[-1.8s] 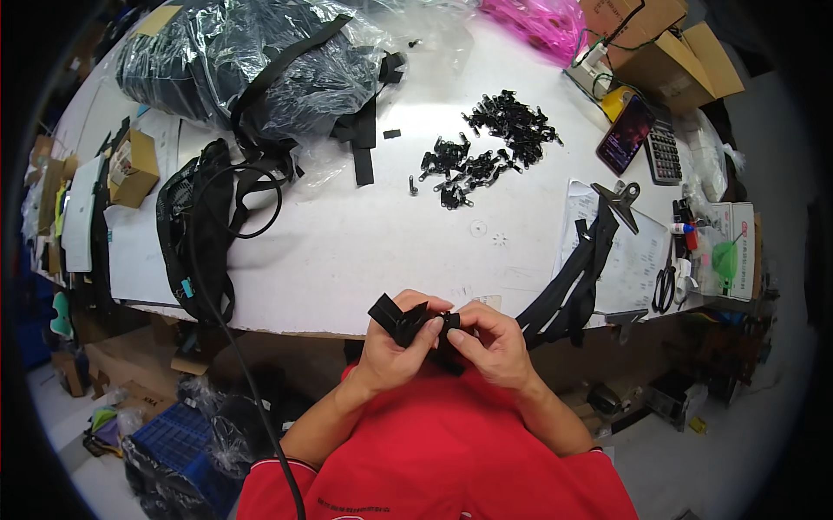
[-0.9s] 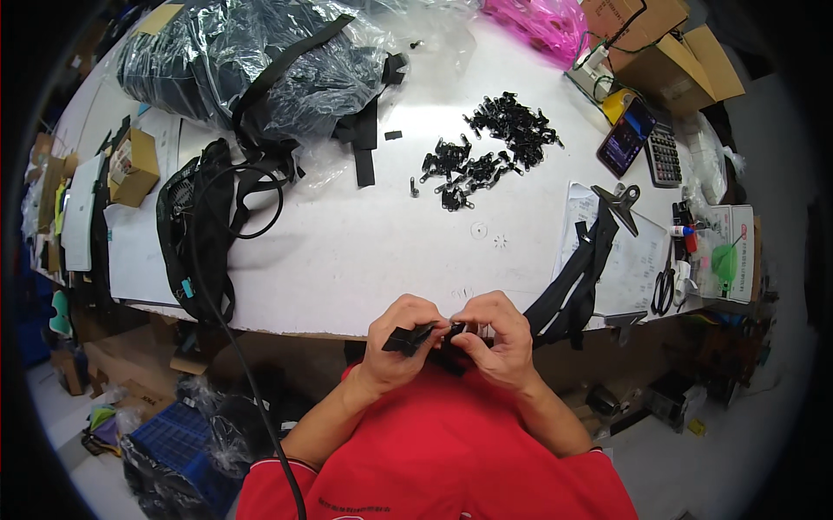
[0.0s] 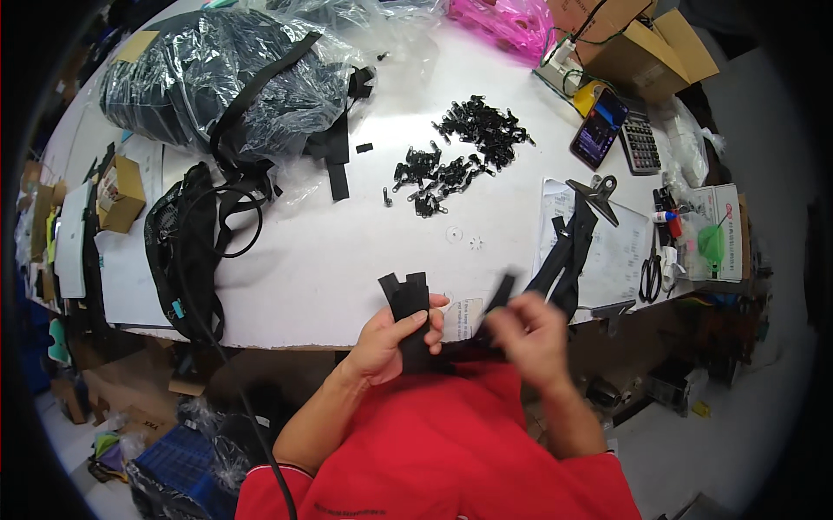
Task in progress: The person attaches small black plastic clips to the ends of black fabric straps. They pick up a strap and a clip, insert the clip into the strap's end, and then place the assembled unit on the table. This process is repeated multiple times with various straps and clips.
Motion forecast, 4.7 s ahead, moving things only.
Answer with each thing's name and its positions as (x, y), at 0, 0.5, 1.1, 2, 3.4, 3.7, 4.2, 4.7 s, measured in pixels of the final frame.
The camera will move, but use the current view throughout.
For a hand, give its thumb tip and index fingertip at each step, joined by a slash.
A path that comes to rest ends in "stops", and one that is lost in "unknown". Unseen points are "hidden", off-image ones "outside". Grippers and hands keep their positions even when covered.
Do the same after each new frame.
bundle of black fabric straps: (410, 309) (403, 341) (380, 351) (406, 340) (397, 334) (408, 342) stops
black fabric strap: (493, 309) (464, 316) hidden hidden hidden hidden hidden hidden
left hand: (423, 307)/(440, 295) (428, 354)/(434, 346) (417, 348)/(418, 315) (410, 330)/(410, 323) (440, 335)/(435, 317) stops
right hand: (491, 316)/(498, 311) (500, 281)/(503, 276) (439, 354)/(439, 342) (428, 318)/(426, 313) (462, 327)/(465, 310) (461, 342)/(464, 323) stops

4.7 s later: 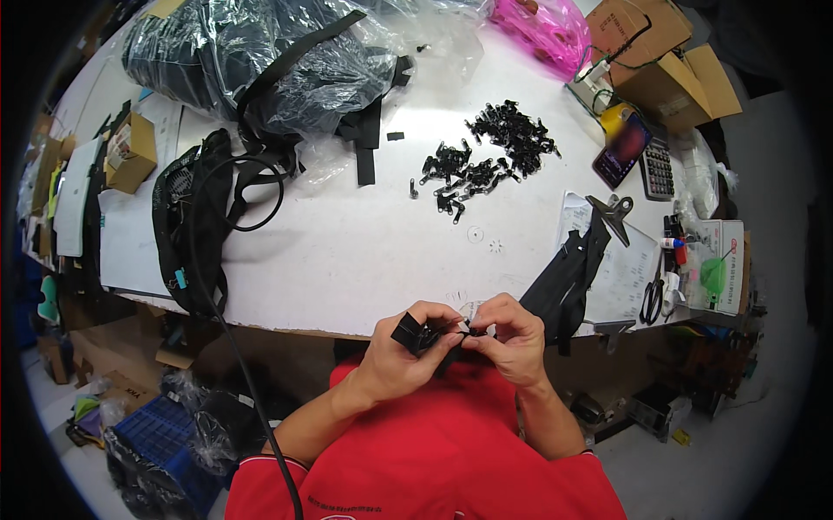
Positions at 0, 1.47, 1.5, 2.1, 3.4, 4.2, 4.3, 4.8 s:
bundle of black fabric straps: (414, 335) (400, 316) (400, 317) (400, 328) (399, 319) (402, 324) (399, 333) (411, 294)
black fabric strap: (450, 356) (439, 345) (439, 346) (442, 343) (442, 347) (461, 349) (464, 356) (444, 328)
small black clip: (469, 328) (446, 324) (446, 324) (444, 320) hidden hidden hidden hidden
left hand: (456, 337)/(454, 319) (437, 322)/(449, 314) (437, 322)/(449, 315) (438, 321)/(445, 310) (436, 317)/(435, 310) (440, 332)/(436, 332) (440, 335)/(435, 335) (434, 302)/(445, 295)
right hand: (465, 343)/(474, 324) (453, 330)/(452, 329) (452, 330)/(452, 330) (445, 327)/(448, 326) (447, 324)/(448, 315) (449, 339)/(455, 328) (447, 348)/(453, 338) (448, 345)/(454, 340)

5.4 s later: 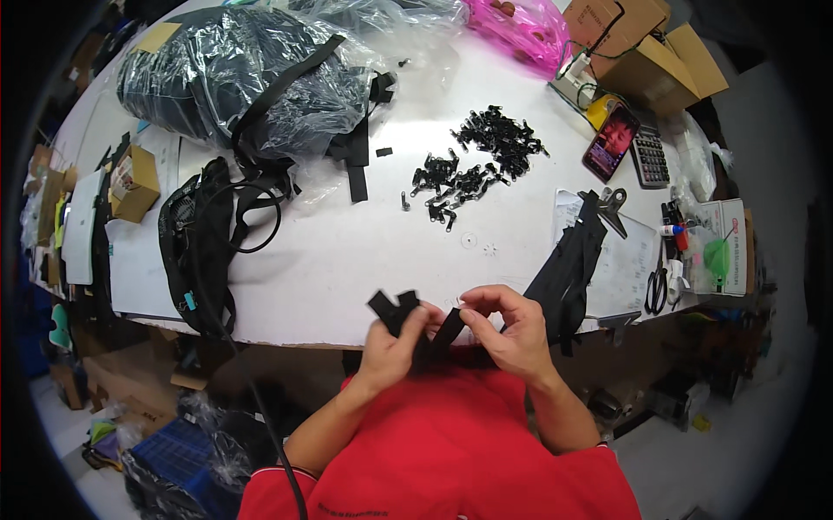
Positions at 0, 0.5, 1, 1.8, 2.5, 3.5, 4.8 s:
bundle of black fabric straps: (397, 316) (407, 326) (390, 323) (401, 335) (393, 332) (392, 325) (397, 320)
black fabric strap: (445, 334) (433, 335) (423, 348) (438, 348) (433, 340) (434, 345) (441, 344)
small black clip: (450, 221) (450, 221) (498, 234) (450, 326) (446, 321) (434, 321) hidden
left hand: (426, 314)/(436, 306) (428, 318)/(427, 316) (427, 322)/(427, 317) (438, 334)/(433, 324) (425, 328)/(433, 316) (428, 327)/(435, 315) (432, 328)/(431, 325)
right hand: (466, 315)/(465, 296) (460, 254)/(465, 247) (501, 233)/(493, 220) (461, 332)/(458, 311) (453, 327)/(455, 320) (442, 336)/(442, 334) (434, 352)/(439, 341)

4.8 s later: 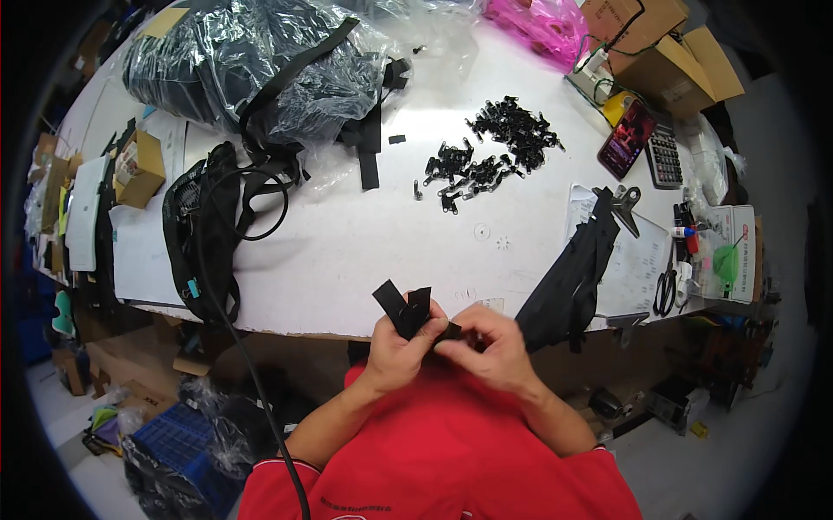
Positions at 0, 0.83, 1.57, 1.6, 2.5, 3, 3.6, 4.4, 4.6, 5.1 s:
bundle of black fabric straps: (406, 312) (399, 304) (395, 324) (395, 323) (422, 319) (435, 321) (410, 311) (406, 320) (405, 318) (416, 332)
black fabric strap: hidden (453, 327) (436, 328) (435, 328) (460, 333) (460, 327) (453, 337) (448, 338) stops
small black clip: (453, 205) (453, 205) (461, 201) (466, 204) (472, 315) (472, 315) (466, 317) (454, 316) (451, 312) hidden
left hand: (441, 321)/(441, 318) (440, 312)/(447, 307) (436, 315)/(433, 312) (435, 317)/(433, 313) (459, 320)/(458, 307) (464, 322)/(460, 308) (448, 315)/(455, 305) (442, 318)/(451, 307) (441, 317)/(451, 306) (436, 320)/(444, 311)
right hand: (443, 345)/(448, 335) (475, 312)/(474, 295) (469, 206)/(468, 201) (469, 209)/(468, 204) (483, 317)/(468, 304) (483, 318)/(474, 307) (465, 324)/(462, 318) (453, 323)/(458, 321) stops

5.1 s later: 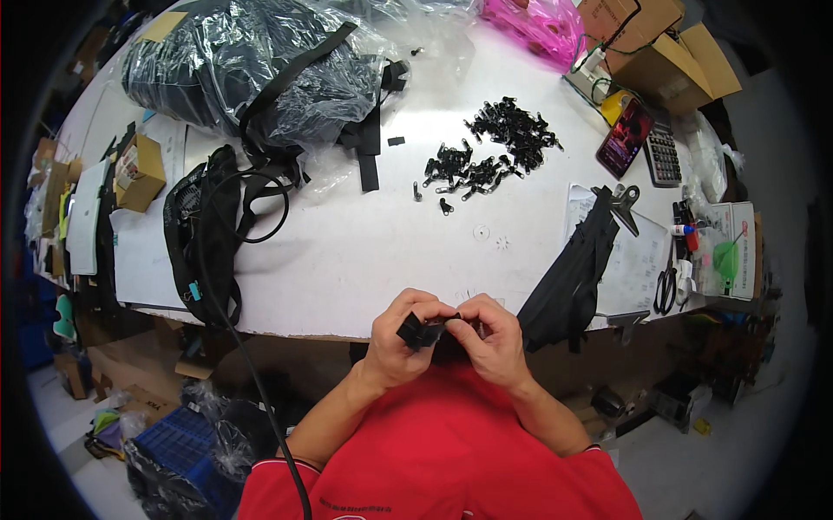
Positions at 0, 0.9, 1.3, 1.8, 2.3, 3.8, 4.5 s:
bundle of black fabric straps: (416, 333) (419, 302) (432, 339) (418, 328) (407, 333) (405, 327) (400, 322)
black fabric strap: (448, 342) (531, 295) hidden hidden hidden hidden hidden
black fabric strap: hidden hidden (460, 315) (460, 330) (442, 321) (455, 342) (452, 339)
small black clip: (445, 205) (445, 205) (445, 205) (445, 205) (445, 205) (459, 321) (473, 301)
left hand: (437, 321)/(444, 311) (440, 302)/(454, 296) (464, 342)/(446, 330) (446, 330)/(452, 317) (433, 322)/(437, 314) (454, 331)/(445, 318) (448, 328)/(438, 313)
right hand: (449, 323)/(452, 322) (551, 277)/(562, 263) (480, 319)/(473, 301) (484, 320)/(490, 295) (453, 270)/(453, 260) (473, 332)/(469, 309) (486, 307)/(483, 296)

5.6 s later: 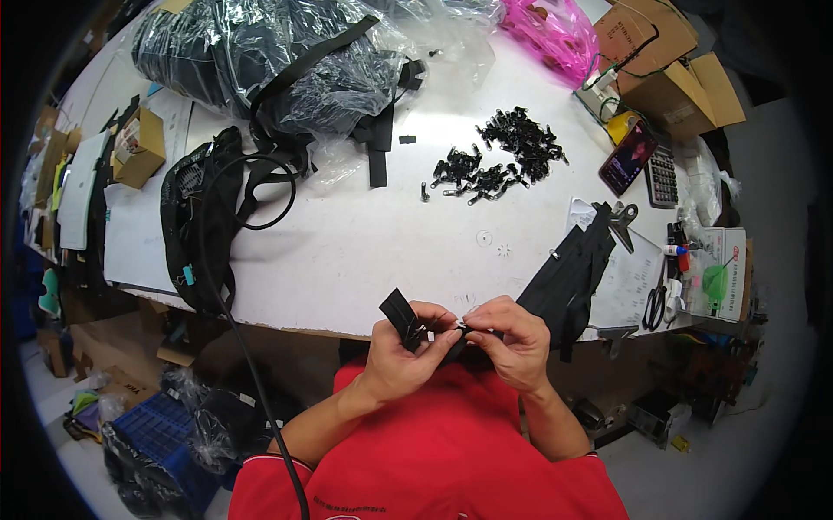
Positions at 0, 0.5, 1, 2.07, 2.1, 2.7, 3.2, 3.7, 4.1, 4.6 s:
bundle of black fabric straps: (405, 321) (401, 324) (404, 319) (410, 337) (408, 338) (397, 316) (407, 290) (429, 316) (397, 308) (402, 331)
black fabric strap: (454, 347) (449, 340) (447, 346) (447, 341) (447, 341) (449, 340) (441, 334) hidden hidden hidden
black fabric strap: hidden hidden hidden hidden hidden hidden hidden (463, 299) (456, 326) (428, 319)
left hand: (455, 332)/(448, 316) (444, 327)/(450, 316) (443, 330)/(454, 322) (435, 328)/(442, 316) (436, 328)/(441, 315) (437, 324)/(438, 316) (437, 305)/(444, 304) (457, 326)/(469, 317) (436, 313)/(442, 298) (423, 311)/(422, 303)
right hand: (467, 336)/(471, 321) (466, 329)/(470, 317) (460, 335)/(456, 334) (444, 332)/(447, 328) (445, 332)/(449, 326) (452, 317)/(451, 313) (438, 353)/(450, 347) (504, 297)/(503, 272) (474, 311)/(476, 293) (435, 307)/(440, 297)

